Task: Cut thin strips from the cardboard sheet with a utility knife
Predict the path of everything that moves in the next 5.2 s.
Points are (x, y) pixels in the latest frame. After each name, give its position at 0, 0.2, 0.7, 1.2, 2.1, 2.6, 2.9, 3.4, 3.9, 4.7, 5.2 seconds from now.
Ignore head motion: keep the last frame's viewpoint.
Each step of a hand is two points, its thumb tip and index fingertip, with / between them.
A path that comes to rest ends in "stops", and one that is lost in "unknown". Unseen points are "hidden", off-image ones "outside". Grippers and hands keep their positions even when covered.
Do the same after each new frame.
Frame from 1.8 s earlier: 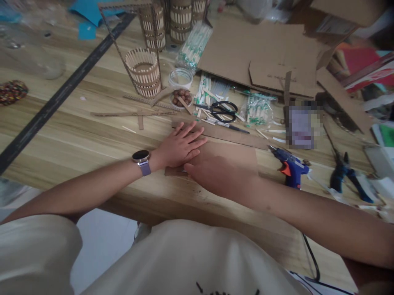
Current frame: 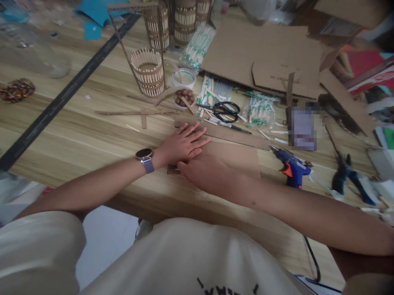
rectangular cardboard sheet: (218, 156) (218, 156) (218, 156) (218, 156) (218, 156) (218, 156) (218, 156) (215, 165) (226, 150) (225, 134) (208, 167)
yellow and black utility knife: hidden hidden hidden hidden hidden hidden (269, 162) (272, 174) (315, 217) stops
left hand: (199, 149)/(209, 139) (199, 149)/(209, 139) (199, 150)/(209, 141) (199, 150)/(208, 141) (199, 150)/(209, 140) (200, 150)/(208, 141) (201, 158)/(206, 140) (189, 180)/(205, 153) (197, 153)/(201, 151) (203, 138)/(190, 136) (193, 176)/(209, 165)
right hand: (193, 169)/(186, 168) (192, 168)/(186, 168) (195, 175)/(182, 168) (205, 172)/(194, 171) (191, 171)/(183, 168) unknown

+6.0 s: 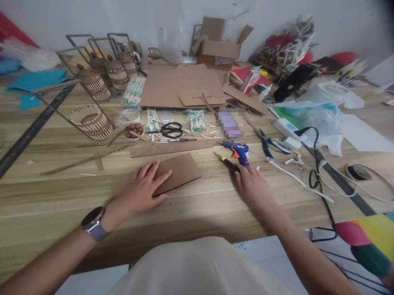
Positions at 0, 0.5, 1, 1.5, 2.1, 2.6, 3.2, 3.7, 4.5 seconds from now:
yellow and black utility knife: (233, 168) (226, 184) (225, 186) (231, 181) (226, 181) (224, 184) (221, 180) stops
left hand: (164, 193)/(170, 173) (164, 193)/(170, 173) (170, 197)/(171, 176) (168, 197)/(171, 176) (165, 193)/(176, 173) (170, 193)/(179, 177) (172, 190)/(178, 174) (174, 187)/(179, 172) unknown
right hand: (235, 172)/(233, 167) (230, 189)/(222, 183) (227, 185)/(226, 191) (230, 183)/(226, 174) (227, 188)/(218, 176) (227, 190)/(216, 178) (220, 186)/(212, 173) (223, 186)/(216, 173) (225, 183)/(217, 170)

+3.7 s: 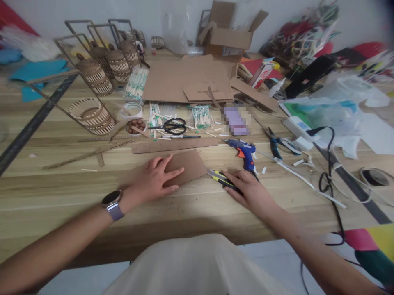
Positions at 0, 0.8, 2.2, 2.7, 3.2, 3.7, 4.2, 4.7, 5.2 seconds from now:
rectangular cardboard sheet: (166, 175) hidden (170, 175) (170, 175) (169, 179) (167, 183) stops
yellow and black utility knife: (227, 183) (229, 180) (220, 190) (217, 186) (216, 187) (208, 192) (207, 194) (207, 197) (203, 201)
right hand: (226, 186)/(219, 172) (228, 183)/(221, 170) (220, 194)/(213, 178) (216, 189)/(210, 174) (216, 192)/(210, 177) (209, 198)/(203, 182) (206, 198)/(198, 182) (207, 201)/(200, 185) (204, 205)/(197, 188)

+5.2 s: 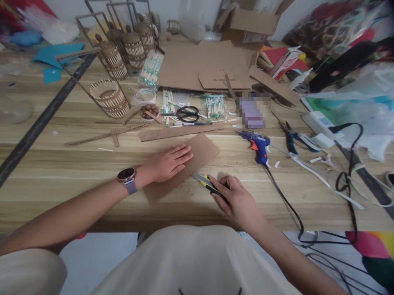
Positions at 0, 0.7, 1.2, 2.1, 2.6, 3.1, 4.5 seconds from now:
rectangular cardboard sheet: (180, 168) (180, 168) (180, 168) (180, 168) (180, 168) (180, 168) (173, 153)
yellow and black utility knife: (212, 188) (202, 194) (196, 198) (182, 207) (176, 208) (177, 208) (218, 195)
left hand: (184, 166)/(192, 155) (184, 165)/(192, 155) (184, 164)/(192, 155) (184, 164)/(192, 155) (184, 164)/(192, 154) (184, 167)/(192, 155) (171, 160)/(174, 158)
right hand: (213, 192)/(207, 175) (205, 199)/(197, 183) (200, 202)/(192, 186) (189, 211)/(178, 196) (186, 212)/(175, 198) (186, 215)/(176, 201) (224, 162)/(220, 168)

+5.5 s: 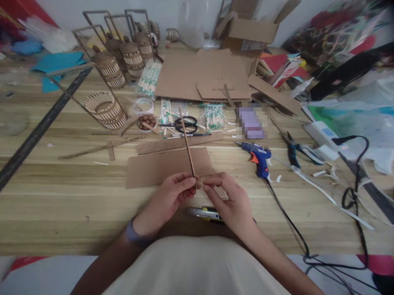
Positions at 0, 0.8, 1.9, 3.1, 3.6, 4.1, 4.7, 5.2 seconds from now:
thin cardboard strip: (188, 148) (183, 153) (187, 156) (198, 162) stops
left hand: (199, 180)/(196, 183) (201, 183)/(194, 184) (199, 191)/(199, 193) (191, 198)/(188, 208) (198, 193)/(204, 187) (196, 191)/(202, 188) (197, 191)/(203, 183) (194, 191)/(203, 186)
right hand: (205, 184)/(203, 186) (201, 190)/(195, 189) (205, 187)/(201, 188) (206, 193)/(202, 198) (201, 194)/(198, 198) (200, 193)/(194, 194) stops

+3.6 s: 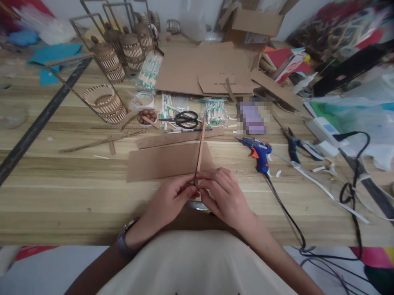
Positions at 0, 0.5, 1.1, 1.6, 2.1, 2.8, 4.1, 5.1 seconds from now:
thin cardboard strip: (200, 154) (199, 153) (200, 153) (200, 154) (201, 154) (203, 159) (206, 161) (207, 163)
left hand: (198, 186)/(205, 181) (196, 185)/(203, 182) (198, 184)/(204, 177) (195, 184)/(204, 180) (199, 182)/(206, 179) (201, 184)/(207, 180) (200, 186)/(208, 182) (202, 188)/(210, 187)
right hand: (201, 187)/(198, 191) (201, 186)/(195, 187) (201, 186)/(194, 187) (202, 185)/(197, 188) (199, 186)/(196, 182) (205, 184)/(200, 183) (209, 185)/(204, 185) (212, 185)/(205, 183)

